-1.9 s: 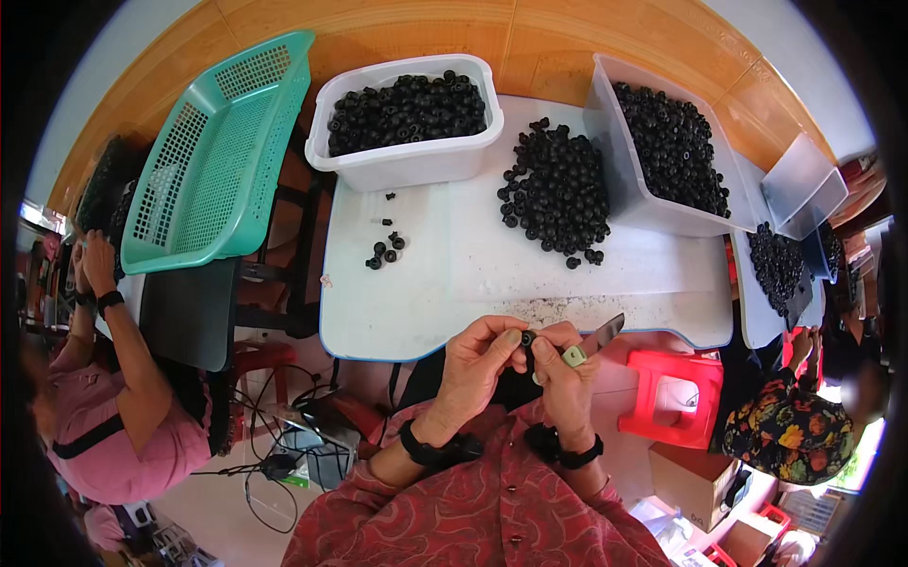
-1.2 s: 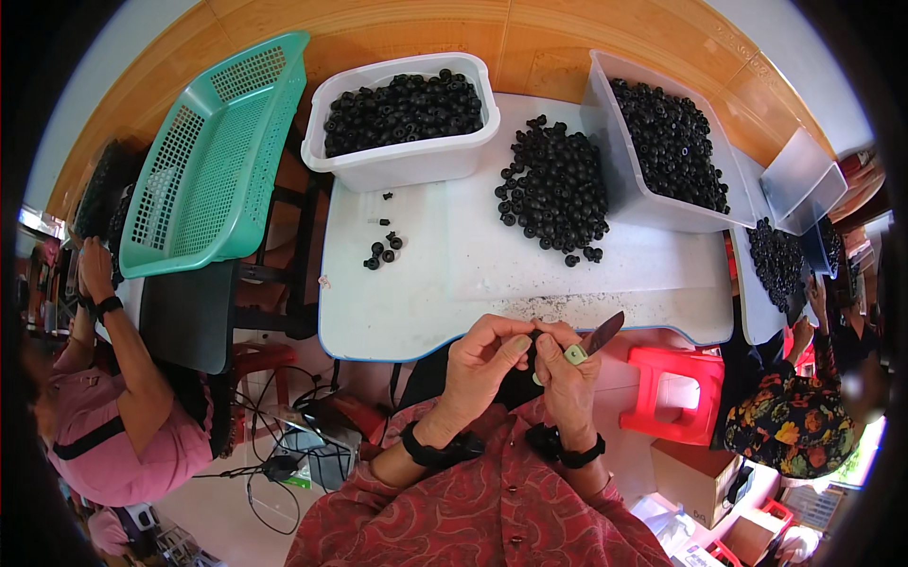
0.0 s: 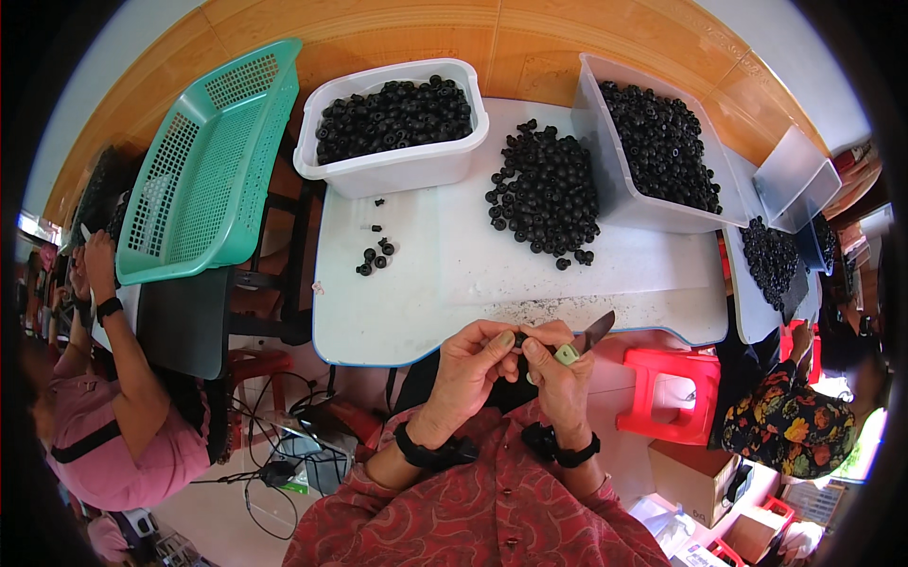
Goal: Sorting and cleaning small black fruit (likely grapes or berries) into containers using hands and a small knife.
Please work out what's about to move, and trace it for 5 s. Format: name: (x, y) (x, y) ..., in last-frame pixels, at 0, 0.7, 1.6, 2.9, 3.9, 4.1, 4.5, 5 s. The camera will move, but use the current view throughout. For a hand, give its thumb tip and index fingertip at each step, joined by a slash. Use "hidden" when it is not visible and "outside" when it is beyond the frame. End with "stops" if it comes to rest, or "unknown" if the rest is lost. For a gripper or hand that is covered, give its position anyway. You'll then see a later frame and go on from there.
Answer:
small knife with green handle: (577, 347) (570, 339) (569, 333) (599, 337) (590, 331) (595, 334) (602, 341) (603, 357)
small black round piece: (519, 339) (521, 333) (496, 257) hidden hidden hidden hidden hidden
small black round piece: (562, 264) (562, 264) (562, 264) hidden (540, 320) (544, 324) (550, 341) (549, 352)
left hand: (505, 337)/(514, 330) (506, 332)/(516, 329) (481, 254)/(490, 255) (565, 274)/(561, 262) (527, 313)/(534, 307) (531, 320)/(539, 316) (535, 337)/(543, 328) (536, 352)/(546, 340)
right hand: (529, 344)/(527, 331) (526, 338)/(526, 337) (539, 334)/(534, 342) (571, 326)/(566, 330) (545, 330)/(547, 316) (550, 332)/(551, 322) (563, 335)/(555, 334) (557, 352)/(553, 353)

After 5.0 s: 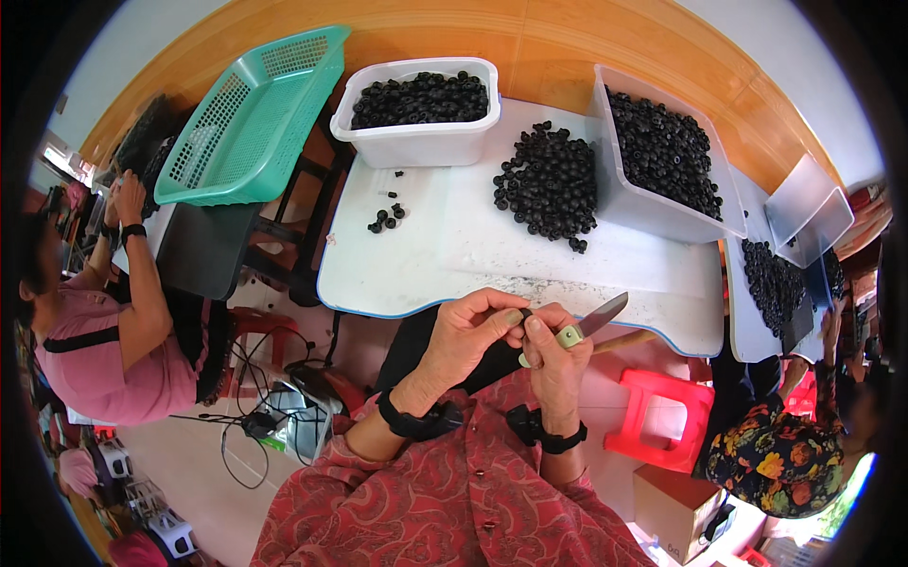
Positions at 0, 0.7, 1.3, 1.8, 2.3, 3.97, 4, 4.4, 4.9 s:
small knife with green handle: (579, 330) (559, 321) (507, 321) (506, 322) (538, 320) (550, 312) (550, 313) (551, 316) (522, 323)
small black round piece: (525, 315) (506, 312) (498, 300) stops
left hand: (514, 316)/(525, 306) (495, 314)/(505, 302) (488, 304)/(499, 291) (487, 308)/(495, 297) (484, 305)/(486, 296) (485, 307)/(488, 302) (485, 307)/(488, 303) (486, 307)/(491, 300) (480, 299)/(488, 298)
right hand: (534, 319)/(531, 320) (530, 308)/(517, 317) (513, 330)/(502, 287) (506, 325)/(498, 285) (534, 318)/(528, 277) (507, 309)/(505, 316) (507, 310)/(505, 316) (507, 311)/(505, 316) (512, 317)/(512, 297)

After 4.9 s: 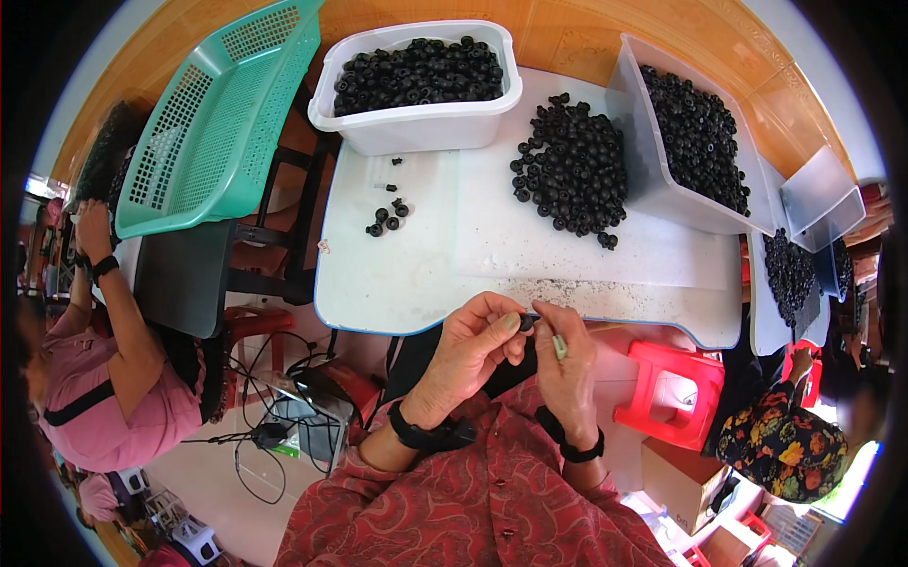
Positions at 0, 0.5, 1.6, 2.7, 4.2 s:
small knife with green handle: (553, 336) (533, 335) (526, 335) (526, 337) (580, 333)
right hand: (542, 329)/(542, 307) (539, 339)/(523, 296) (532, 337)/(523, 297) (526, 335)/(513, 310) (532, 329)/(532, 333)

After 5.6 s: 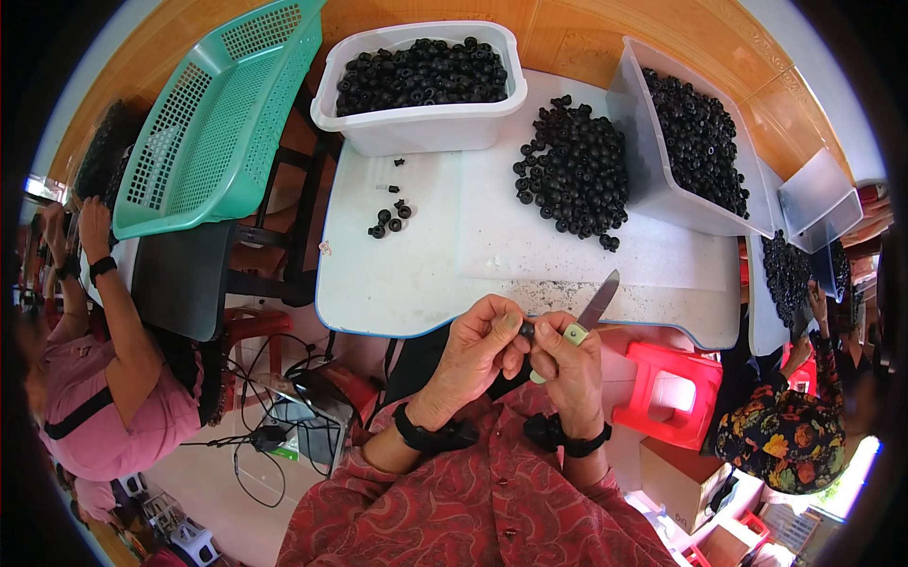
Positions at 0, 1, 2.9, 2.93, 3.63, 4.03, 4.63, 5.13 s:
small knife with green handle: (582, 325) (583, 329) (527, 335) (527, 335) (551, 328) (536, 338) (531, 339) (570, 341)
right hand: (544, 322)/(532, 330) (544, 325)/(535, 334) (534, 335)/(527, 300) (533, 336)/(526, 299) (533, 332)/(524, 309) (530, 337)/(520, 315) (530, 341)/(519, 313) (531, 327)/(532, 310)

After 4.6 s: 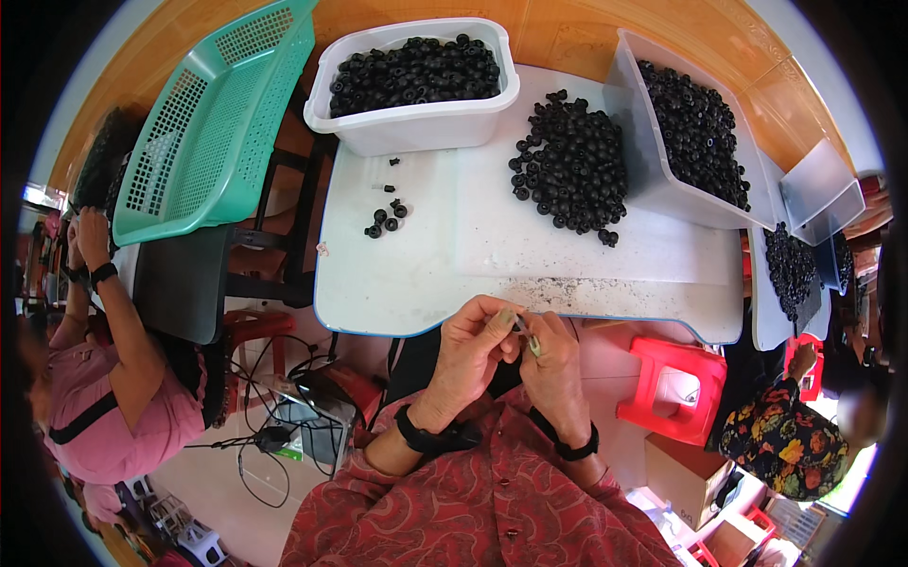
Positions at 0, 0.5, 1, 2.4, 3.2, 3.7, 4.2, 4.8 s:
small knife with green handle: (529, 337) (568, 339) (567, 336) (587, 312) (604, 316) (626, 319) (632, 323) (619, 316)
small black round piece: (516, 325) (517, 315) (515, 314) (536, 320) hidden hidden hidden hidden
left hand: (503, 314)/(514, 312) (499, 305)/(512, 307) (502, 306)/(509, 309) (520, 312)/(528, 314) (431, 84)/(443, 94) (559, 208)/(558, 207) (602, 261)/(615, 248) (539, 254)/(549, 242)
right hand: (528, 339)/(517, 311) (529, 325)/(529, 308) (522, 325)/(529, 322) (552, 307)/(544, 314) (573, 304)/(564, 309) (602, 302)/(593, 305) (609, 306)/(601, 309) (594, 302)/(586, 304)

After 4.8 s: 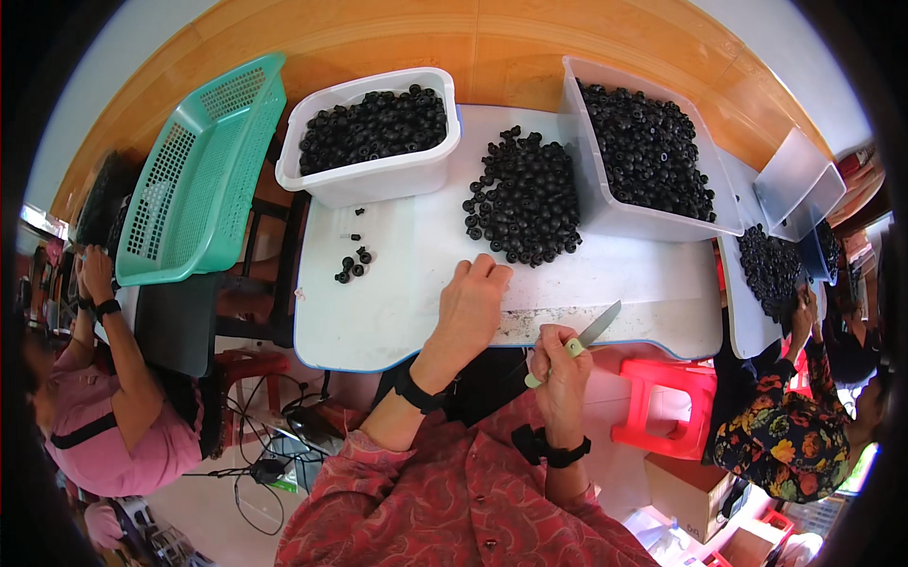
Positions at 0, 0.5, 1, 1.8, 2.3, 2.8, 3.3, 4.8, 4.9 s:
small knife with green handle: (579, 342) (561, 338) (559, 345) (554, 345) (554, 349) (519, 360) (494, 359) stops
small black round piece: hidden (496, 268) (500, 315) (501, 343) (499, 345) stops
left hand: (497, 288)/(506, 276) (499, 276)/(498, 264) (491, 310)/(499, 307) (487, 333)/(501, 328) (486, 342)/(499, 333) (477, 344)/(487, 334) (475, 350)/(486, 338) (480, 358)/(487, 343) (480, 359)/(487, 344)
right hand: (552, 330)/(546, 333) (531, 330)/(527, 335) (520, 333)/(518, 320) (521, 337)/(512, 341) (513, 342)/(508, 348) (508, 351)/(507, 334) (502, 361)/(499, 332) (494, 363)/(503, 330) (494, 363)/(503, 330)

